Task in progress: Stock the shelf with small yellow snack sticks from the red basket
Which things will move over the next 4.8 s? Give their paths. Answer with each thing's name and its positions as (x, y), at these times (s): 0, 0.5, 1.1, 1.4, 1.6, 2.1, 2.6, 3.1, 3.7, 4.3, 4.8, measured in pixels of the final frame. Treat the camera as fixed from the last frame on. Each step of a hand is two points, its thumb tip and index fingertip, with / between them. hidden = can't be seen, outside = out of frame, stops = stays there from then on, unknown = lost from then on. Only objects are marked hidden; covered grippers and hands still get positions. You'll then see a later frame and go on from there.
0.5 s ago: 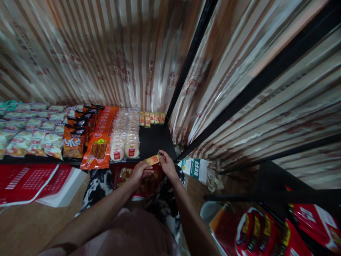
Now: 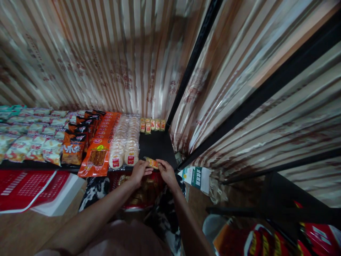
small yellow snack stick: (152, 163) (156, 156) (157, 151) (158, 146) (157, 141) (157, 134) (156, 130) (154, 128) stops
left hand: (149, 163)/(148, 164) (154, 153)/(152, 155) (155, 153)/(155, 151) (156, 150)/(158, 148) (159, 146)/(159, 142) (158, 140)/(160, 138) (157, 135)/(160, 133) (156, 134)/(158, 132) (155, 135)/(157, 134) unknown
right hand: (160, 164)/(155, 160) (157, 162)/(158, 154) (158, 156)/(159, 150) (158, 153)/(159, 147) (157, 148)/(159, 141) (157, 141)/(159, 135) (155, 137)/(158, 130) (154, 135)/(157, 127) (154, 136)/(156, 128) (154, 137)/(155, 130) (156, 145)/(153, 140)

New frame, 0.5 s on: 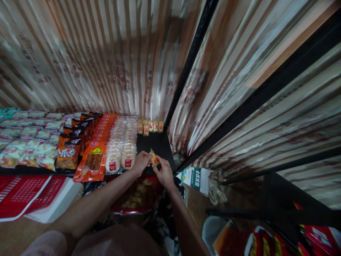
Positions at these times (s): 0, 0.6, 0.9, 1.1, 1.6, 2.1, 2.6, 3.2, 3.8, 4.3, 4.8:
small yellow snack stick: (154, 159) (155, 153) (156, 148) (155, 143) (155, 135) (154, 131) (152, 129) stops
left hand: (151, 156)/(150, 157) (153, 155)/(153, 153) (154, 152)/(155, 150) (157, 148)/(157, 144) (156, 142)/(158, 140) (155, 136)/(158, 135) (154, 136)/(156, 134) (153, 136)/(155, 136) unknown
right hand: (155, 165)/(155, 156) (156, 158)/(157, 153) (156, 155)/(157, 149) (155, 150)/(157, 143) (155, 143)/(157, 136) (153, 138)/(156, 131) (152, 137)/(155, 129) (152, 137)/(154, 130) (152, 139)/(153, 131) (154, 147)/(151, 142) (152, 161)/(150, 157)

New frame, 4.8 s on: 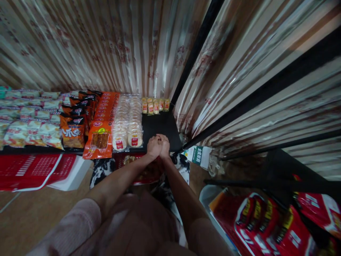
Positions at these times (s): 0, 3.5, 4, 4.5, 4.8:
small yellow snack stick: hidden (152, 163) (158, 156) (165, 149) (165, 145)
left hand: (158, 142)/(160, 140) (144, 162)/(146, 165) (151, 150)/(154, 155) (159, 142)/(161, 144) (161, 136)/(163, 138)
right hand: (159, 140)/(156, 136) (156, 157)/(156, 161) (164, 155)/(163, 160) (172, 152)/(172, 152) (169, 151)/(172, 149)

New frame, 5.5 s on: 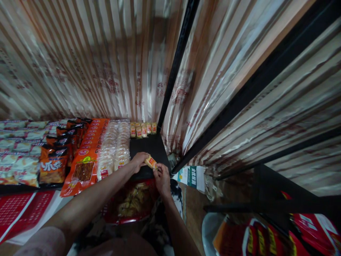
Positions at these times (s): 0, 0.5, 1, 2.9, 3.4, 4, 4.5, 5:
small yellow snack stick: (151, 163) (153, 156) (154, 147) (151, 131) stops
left hand: (148, 158)/(151, 156) (150, 161)/(151, 155) (153, 154)/(154, 149) unknown
right hand: (156, 169)/(156, 166) (158, 157)/(159, 154) (155, 150)/(155, 149) (151, 138)/(151, 135) (152, 138)/(150, 134) (152, 142)/(149, 140) (151, 157)/(148, 153) (147, 173)/(144, 168)

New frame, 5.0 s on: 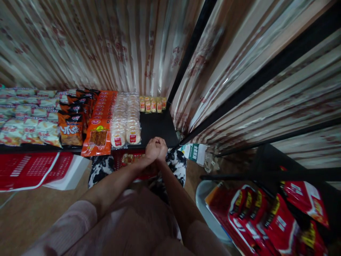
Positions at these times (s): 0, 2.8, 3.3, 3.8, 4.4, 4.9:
small yellow snack stick: hidden (141, 168) (146, 161) (154, 157) (158, 156) (157, 151)
left hand: (157, 144)/(160, 143) (137, 165)/(139, 168) (142, 157)/(144, 164) (153, 163)/(153, 162) (158, 167)/(158, 154) (156, 151)/(157, 150)
right hand: (157, 143)/(154, 139) (146, 166)/(143, 166) (151, 161)/(148, 160) (157, 153)/(159, 153) (165, 151)/(166, 152) (163, 150)/(164, 153)

